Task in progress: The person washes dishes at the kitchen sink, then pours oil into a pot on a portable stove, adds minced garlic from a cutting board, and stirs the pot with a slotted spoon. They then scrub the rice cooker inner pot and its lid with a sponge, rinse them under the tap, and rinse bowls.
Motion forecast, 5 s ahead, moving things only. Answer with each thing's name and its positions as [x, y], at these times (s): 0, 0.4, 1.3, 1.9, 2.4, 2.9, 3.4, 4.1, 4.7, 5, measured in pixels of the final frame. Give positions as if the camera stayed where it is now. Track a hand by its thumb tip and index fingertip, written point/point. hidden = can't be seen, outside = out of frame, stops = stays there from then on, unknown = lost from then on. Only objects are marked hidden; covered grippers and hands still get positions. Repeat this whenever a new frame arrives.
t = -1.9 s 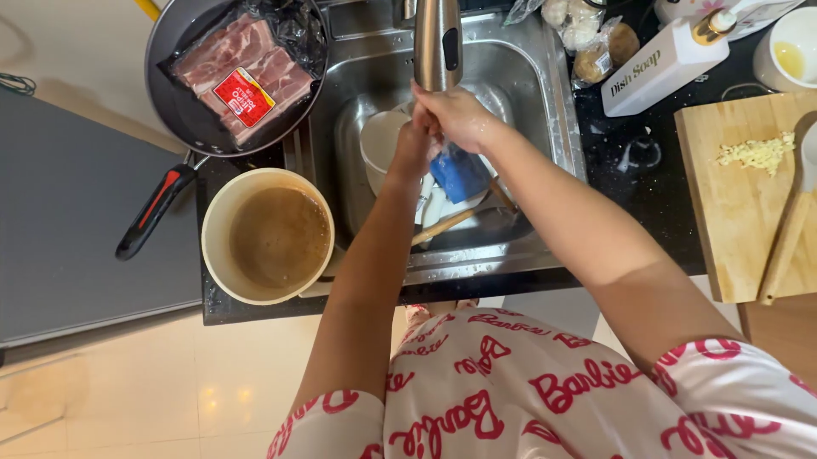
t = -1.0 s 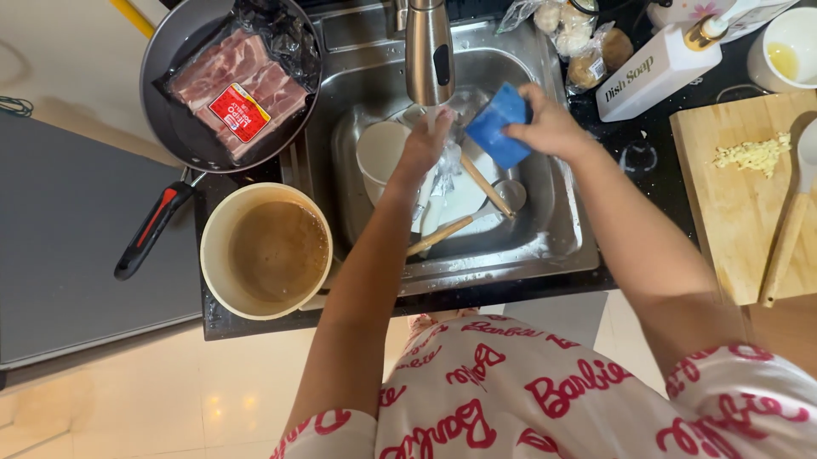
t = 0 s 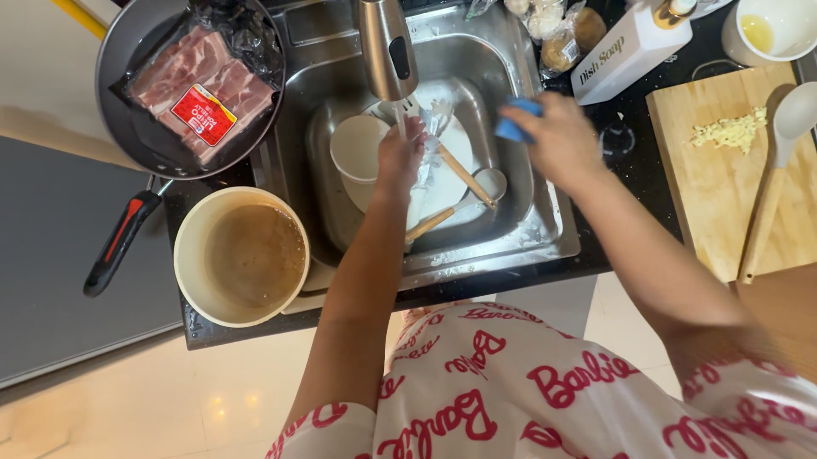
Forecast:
blue sponge: [516, 121] [535, 103] stops
left hand: [410, 118]/[418, 118] [411, 103]/[422, 115] [403, 112]/[410, 108] [407, 116]/[417, 102] [364, 107]/[392, 100] [412, 98]/[427, 110] [426, 99]/[440, 126] [441, 181]/[449, 161] [372, 195]/[373, 167] [438, 191]/[417, 162]
right hand: [528, 144]/[505, 116] [492, 161]/[485, 151] [419, 102]/[414, 97] [413, 82]/[381, 86] [383, 81]/[375, 93] [385, 48]/[381, 7] outside [457, 146]/[450, 117] [676, 315]/[669, 284] [674, 402]/[671, 389]

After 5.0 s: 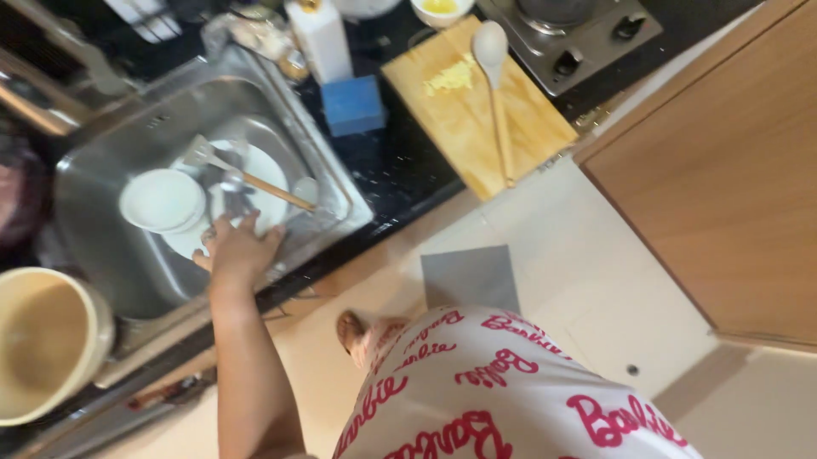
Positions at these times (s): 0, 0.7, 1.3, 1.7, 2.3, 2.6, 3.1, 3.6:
solid white spoon with wooden handle: [497, 102] [497, 102] [563, 79] [597, 37] outside outside outside outside
small white bowl: [442, 8] [442, 8] [442, 8] [442, 8] [442, 8] [442, 8] outside [480, 6]
left hand: [287, 232]/[261, 214] [463, 46]/[451, 40] [454, 4]/[449, 6] outside outside/[453, 5] outside/[460, 6] outside outside/[463, 6]
right hand: [595, 317]/[592, 306] [618, 131]/[623, 138] [653, 47]/[640, 60] outside/[709, 11] outside outside outside outside

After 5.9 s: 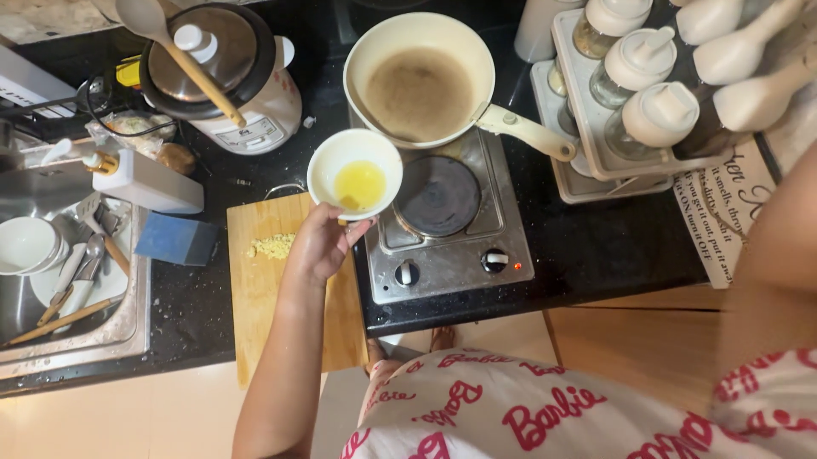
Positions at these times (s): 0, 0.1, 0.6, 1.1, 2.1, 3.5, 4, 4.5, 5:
small white bowl: [355, 173] [355, 175] [327, 185] [338, 118] [402, 64] [412, 48] [403, 51] [402, 46] [402, 39]
slotted white spoon with wooden handle: hidden [727, 76] [481, 266] [431, 178] [521, 146] [484, 68] [472, 64] [460, 96] [464, 71]
left hand: [340, 209]/[350, 189] [339, 208]/[352, 190] [300, 212]/[308, 177] [309, 137]/[314, 93] [378, 50]/[376, 42] [386, 17]/[384, 26] [395, 27]/[382, 33] unknown

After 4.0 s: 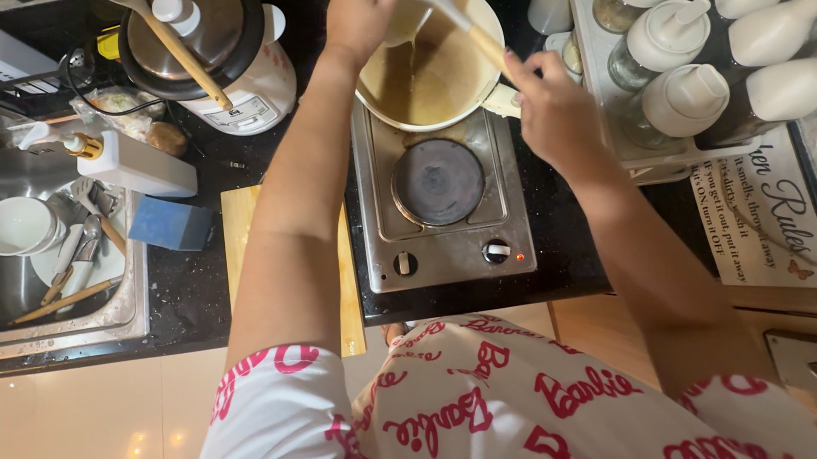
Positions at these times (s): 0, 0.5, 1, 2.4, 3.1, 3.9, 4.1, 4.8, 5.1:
small white bowl: [403, 18] [402, 11] [400, 3] [396, 21] [397, 23] [384, 15] [371, 23] [389, 14] [396, 9]
slotted white spoon with wooden handle: [477, 36] [463, 72] [469, 43] [457, 44] [458, 59] [476, 75] [482, 82] [474, 67] [467, 60]
right hand: [523, 100]/[508, 63] [519, 116]/[498, 84] [515, 111]/[498, 75] [513, 108]/[493, 76] [522, 107]/[496, 81] [536, 111]/[510, 89] [545, 115]/[517, 92] [538, 99]/[511, 80] [528, 86]/[499, 64]

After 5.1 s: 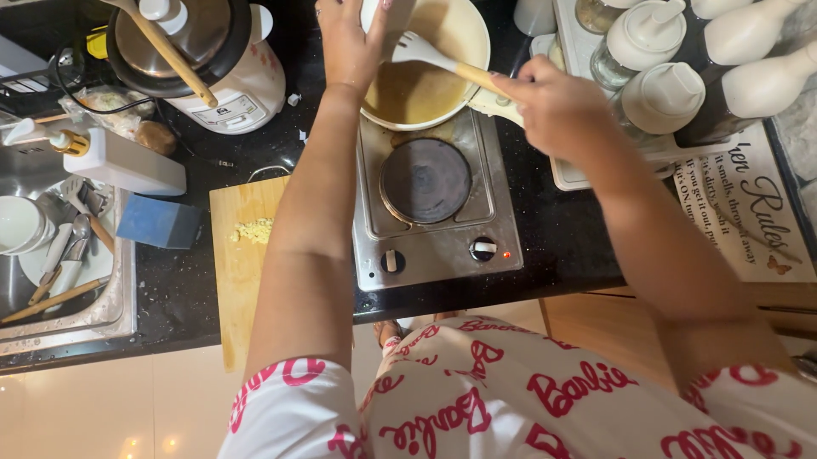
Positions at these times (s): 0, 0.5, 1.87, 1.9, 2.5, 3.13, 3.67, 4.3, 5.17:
small white bowl: [388, 19] [387, 27] [114, 322] [107, 328] [127, 328] [124, 317] stops
slotted white spoon with wooden handle: [460, 69] [453, 67] [421, 186] [412, 196] [365, 262] [363, 266] [407, 239] [409, 190] [430, 112]
wooden cutting board: [271, 270] [271, 270] [271, 270] [271, 270] [271, 270] [271, 270] [288, 285] [307, 246] [359, 148]
minced garlic: [254, 231] [254, 231] [254, 231] [254, 231] [254, 231] [254, 231] [268, 246] [278, 198] [422, 120]
left hand: [387, 4]/outside [382, 10]/outside [99, 322]/[142, 279] [95, 325]/[137, 285] [129, 307]/[153, 291] [198, 351]/[237, 361] [251, 346]/[265, 322] [270, 327]/[279, 289] [337, 203]/[341, 179]
right hand: [520, 94]/[491, 73] [515, 108]/[487, 85] [457, 233]/[447, 211] [451, 242]/[440, 220] [369, 309]/[379, 297] [367, 311]/[379, 306] [425, 285]/[428, 280] [451, 246]/[444, 209] [471, 162]/[456, 135]

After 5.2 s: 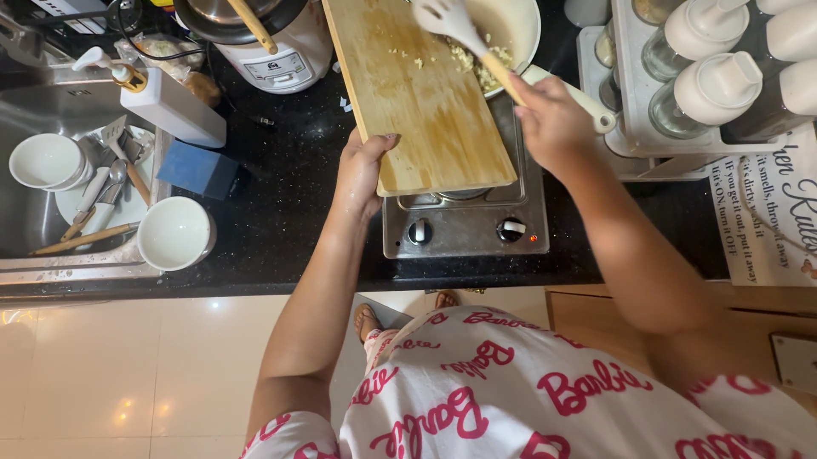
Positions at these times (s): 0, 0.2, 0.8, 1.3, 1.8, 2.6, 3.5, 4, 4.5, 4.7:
slotted white spoon with wooden handle: [488, 57] [499, 60] [516, 80] [469, 86] [510, 72] [519, 68] [539, 61] [519, 63] [518, 50] [507, 65]
wooden cutting board: [415, 87] [416, 86] [411, 83] [411, 83] [416, 85] [376, 177] [409, 120] [346, 208] [331, 229] [331, 226]
minced garlic: [477, 66] [486, 66] [487, 69] [487, 69] [487, 69] [466, 61] [477, 65] [465, 75] [461, 68] [461, 67]
left hand: [390, 137]/[393, 118] [389, 136]/[392, 119] [386, 131]/[386, 112] [384, 129]/[385, 110] [383, 133]/[386, 114] [331, 239]/[339, 211] [377, 171]/[380, 151] [309, 273]/[316, 244] [298, 296]/[306, 271] [297, 293]/[306, 271]
right hand: [521, 111]/[510, 82] [523, 102]/[512, 74] [535, 128]/[527, 99] [521, 130]/[511, 100] [526, 116]/[519, 86] [565, 78]/[554, 69] [584, 94]/[571, 75] [563, 77]/[550, 62] [553, 63]/[548, 45] [535, 92]/[539, 81]

